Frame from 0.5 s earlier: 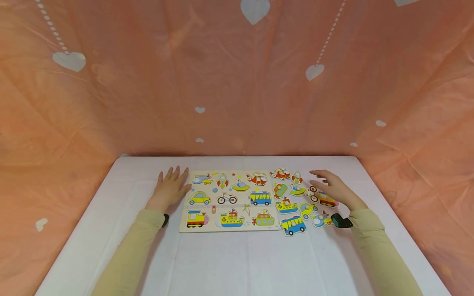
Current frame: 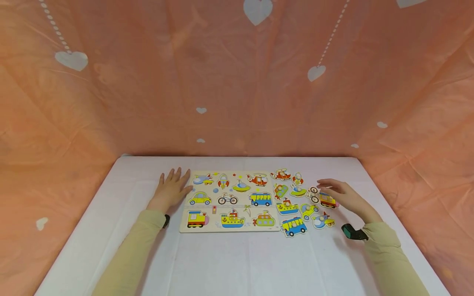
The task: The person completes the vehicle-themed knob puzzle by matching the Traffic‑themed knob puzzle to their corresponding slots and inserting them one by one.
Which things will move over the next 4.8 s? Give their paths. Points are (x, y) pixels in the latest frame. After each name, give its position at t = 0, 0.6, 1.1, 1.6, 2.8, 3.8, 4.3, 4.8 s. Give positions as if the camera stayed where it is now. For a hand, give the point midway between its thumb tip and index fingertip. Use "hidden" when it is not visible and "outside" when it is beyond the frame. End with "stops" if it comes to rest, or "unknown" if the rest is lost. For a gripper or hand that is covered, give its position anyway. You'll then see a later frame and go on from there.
blue and yellow airplane puzzle piece: (323, 220) (323, 220) (323, 220) (322, 222) (322, 222) (298, 199) (281, 191) (253, 184)
right hand: (316, 186) (326, 205) (324, 216) (321, 221) (318, 220) (295, 199) (277, 189) (251, 182)

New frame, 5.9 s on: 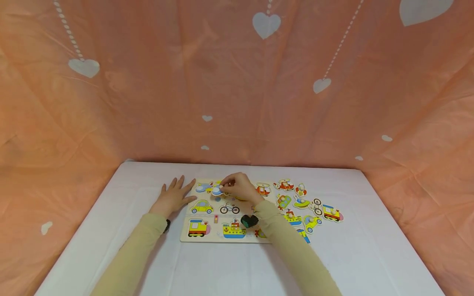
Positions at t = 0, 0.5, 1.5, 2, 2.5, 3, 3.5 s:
blue and yellow airplane puzzle piece: (219, 191) (207, 189) stops
right hand: (217, 188) (206, 186) (200, 186) (200, 186) (200, 186) (208, 183) (218, 183)

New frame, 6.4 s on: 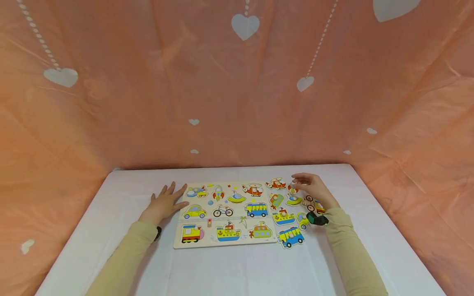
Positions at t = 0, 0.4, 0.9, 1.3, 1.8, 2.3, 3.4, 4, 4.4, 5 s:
red-finned rocket puzzle piece: (293, 189) (293, 189) (293, 189) (293, 189) (292, 188) (292, 189) (292, 188) (293, 186) (292, 185) (274, 181)
right hand: (290, 181) (292, 183) (290, 184) (290, 185) (290, 186) (290, 186) (290, 186) (291, 185) (290, 183) (272, 179)

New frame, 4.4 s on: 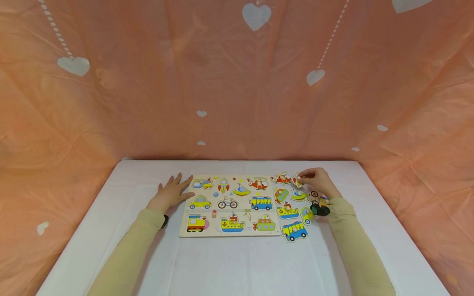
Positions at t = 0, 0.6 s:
red-finned rocket puzzle piece: (297, 181) (279, 176)
right hand: (295, 179) (277, 174)

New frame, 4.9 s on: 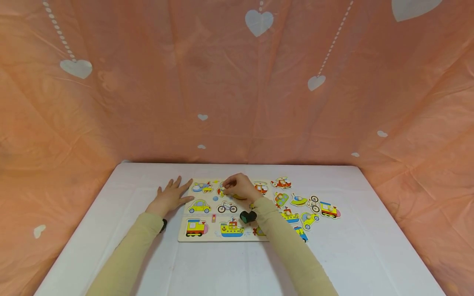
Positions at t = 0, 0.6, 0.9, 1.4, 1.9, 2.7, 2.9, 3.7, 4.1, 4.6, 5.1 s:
right hand: (220, 190) (225, 184) (232, 181) (244, 179) (254, 179) (275, 184) (282, 187) (294, 194) (297, 196) stops

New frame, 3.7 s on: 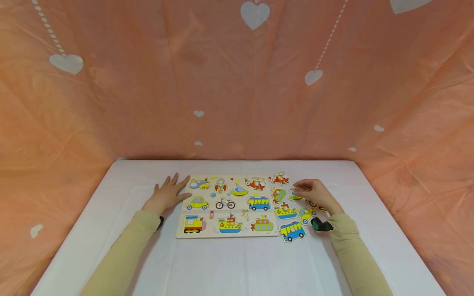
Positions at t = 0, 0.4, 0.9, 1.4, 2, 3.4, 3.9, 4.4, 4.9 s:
yellow flying saucer puzzle piece: (295, 196) (295, 196) (296, 196) (295, 196) (295, 196) (257, 191) (247, 190) (241, 191) (239, 192)
right hand: (292, 190) (294, 192) (294, 194) (293, 194) (293, 194) (255, 190) (246, 187) (241, 189) (238, 190)

